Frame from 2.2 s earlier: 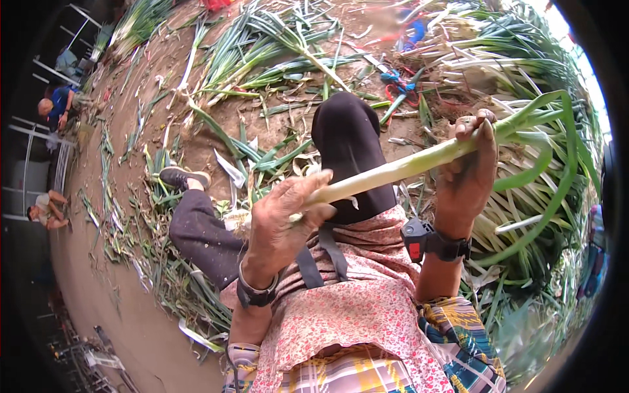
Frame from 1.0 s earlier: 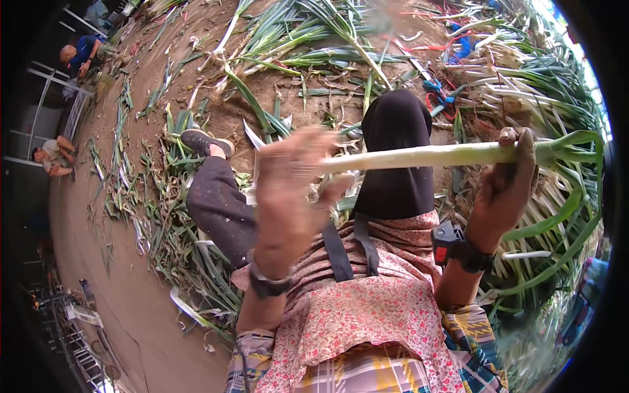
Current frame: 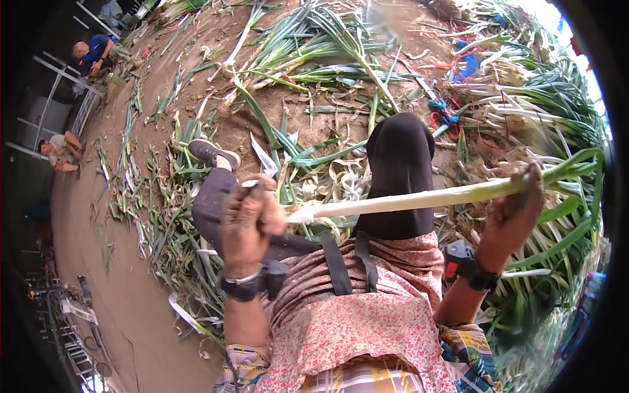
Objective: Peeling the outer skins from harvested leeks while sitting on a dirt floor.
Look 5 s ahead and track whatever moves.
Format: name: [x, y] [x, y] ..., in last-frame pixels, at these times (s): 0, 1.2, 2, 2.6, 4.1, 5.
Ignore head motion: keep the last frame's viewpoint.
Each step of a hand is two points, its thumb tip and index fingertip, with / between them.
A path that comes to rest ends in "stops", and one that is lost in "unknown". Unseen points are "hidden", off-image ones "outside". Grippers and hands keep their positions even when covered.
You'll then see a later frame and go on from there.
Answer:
bunch of leek leaves and skin scraps: [324, 182] [324, 182] [324, 182] [324, 182] [236, 213] hidden
wide white strip of leek skin: [290, 214] [240, 230] [219, 226] stops
left hand: [250, 191]/[262, 188] [234, 215]/[227, 196] [224, 256]/[230, 257] [237, 360]/[241, 363] [268, 268]/[270, 270] [259, 307]/[258, 311]
right hand: [535, 179]/[531, 162] [572, 267]/[569, 263] [347, 113]/[345, 115] [338, 158]/[342, 157] [280, 226]/[280, 218] [349, 87]/[351, 82]

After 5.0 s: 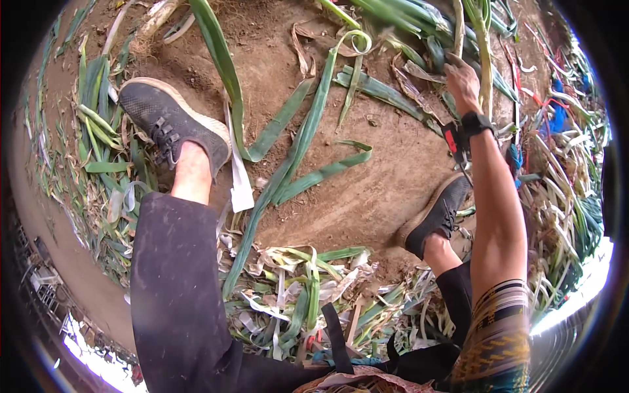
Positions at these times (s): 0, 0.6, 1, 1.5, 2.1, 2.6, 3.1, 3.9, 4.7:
slender bent leek with short green top: [459, 28] [375, 286] hidden hidden outside outside outside outside outside
left hand: [234, 339]/[232, 337] [216, 329]/[207, 324] outside unknown
right hand: [446, 67]/[448, 55] [365, 351]/[364, 324] outside unknown

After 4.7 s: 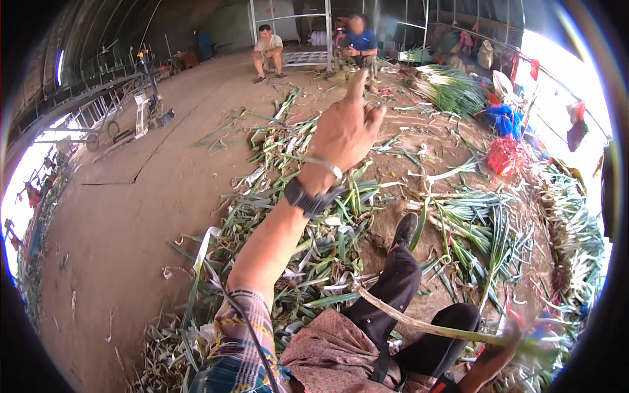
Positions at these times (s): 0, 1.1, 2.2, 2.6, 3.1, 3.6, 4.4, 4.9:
slender bent leek with short green top: [442, 331] [484, 297] [500, 327] [507, 324] [489, 324] [486, 314] [506, 309] [489, 321]
thin white strip of leek skin: hidden hidden hidden hidden [463, 325] [346, 267] [360, 260] [360, 260]
left hand: [382, 109]/[363, 74] [472, 305]/[476, 288] [476, 338]/[468, 345] [500, 327]/[498, 321] [483, 301]/[481, 310] [389, 251]/[392, 236] [485, 321]/[488, 312] [428, 309]/[430, 305]
right hand: [516, 332]/[519, 317] [515, 293]/[521, 274] [525, 311]/[516, 311] [523, 312]/[515, 314] [526, 305]/[521, 302] [540, 329]/[537, 328] [520, 301]/[518, 298] [530, 331]/[531, 325]

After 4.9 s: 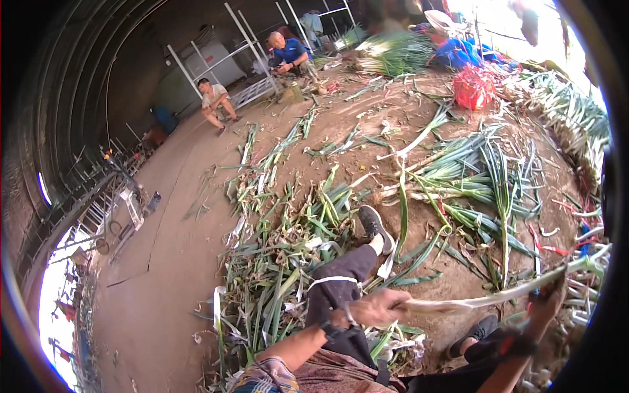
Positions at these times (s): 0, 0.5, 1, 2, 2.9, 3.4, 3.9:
slender bent leek with short green top: [496, 298] [519, 267] [530, 286] [523, 280] [525, 280] [515, 290] [529, 278]
left hand: [403, 315]/[407, 309] [405, 303]/[399, 296] [473, 301]/[477, 289] [493, 294]/[496, 285] [395, 252]/[399, 261] [464, 286]/[466, 285] [409, 272]/[419, 265]
right hand: [561, 281]/[561, 271] [570, 277]/[569, 274] [569, 274]/[567, 262] [547, 266]/[545, 261] [567, 274]/[568, 259] [558, 281]/[560, 269] [560, 282]/[563, 270]

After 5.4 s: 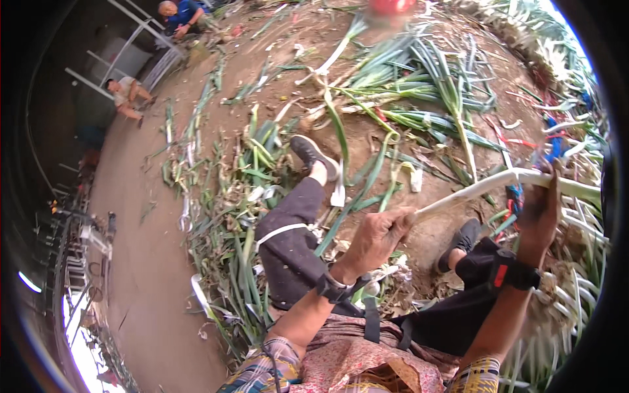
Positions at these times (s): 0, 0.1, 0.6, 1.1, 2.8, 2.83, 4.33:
slender bent leek with short green top: [491, 183] [494, 179] [503, 200] [500, 207] [493, 222] [491, 222] [491, 200]
left hand: [410, 223]/[413, 215] [410, 225]/[412, 220] [426, 249]/[426, 230] [428, 255]/[426, 242] [425, 252]/[427, 248] [423, 252]/[427, 248] [449, 228]/[445, 222]
right hand: [551, 177]/[549, 161] [547, 175]/[544, 159] [526, 168]/[523, 169] [524, 170]/[522, 170] [524, 187]/[516, 183] [524, 190]/[516, 186] [482, 185]/[482, 186]

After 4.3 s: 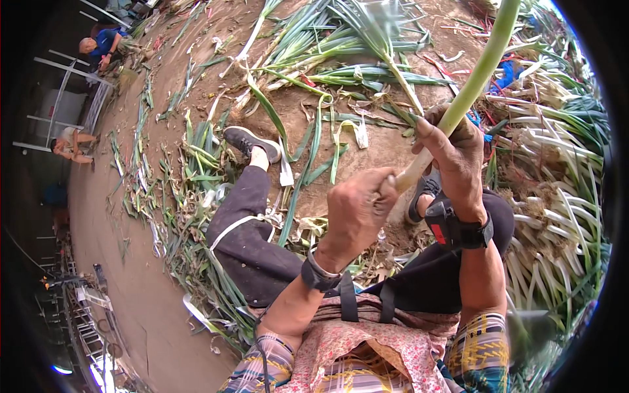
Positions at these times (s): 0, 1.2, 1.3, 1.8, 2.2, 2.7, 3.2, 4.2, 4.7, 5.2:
slender bent leek with short green top: [437, 138] [437, 131] [436, 130] [475, 125] [435, 138] [441, 150] [434, 153] [422, 141] [409, 148] [402, 140]
left hand: [394, 181]/[390, 175] [388, 176]/[384, 174] [388, 178]/[385, 176] [294, 253]/[290, 248] [404, 210]/[397, 168] [405, 205]/[407, 186] [403, 198]/[406, 183] [393, 197]/[392, 183] [161, 178]/[159, 174] [374, 200]/[366, 177]
right hand: [420, 122]/[422, 123] [447, 107]/[438, 105] [446, 108]/[437, 104] [498, 95]/[487, 90] [436, 109]/[421, 104] [438, 125]/[423, 114] [426, 133]/[412, 125] [402, 148]/[402, 138] [393, 164]/[391, 151] [416, 122]/[403, 118]

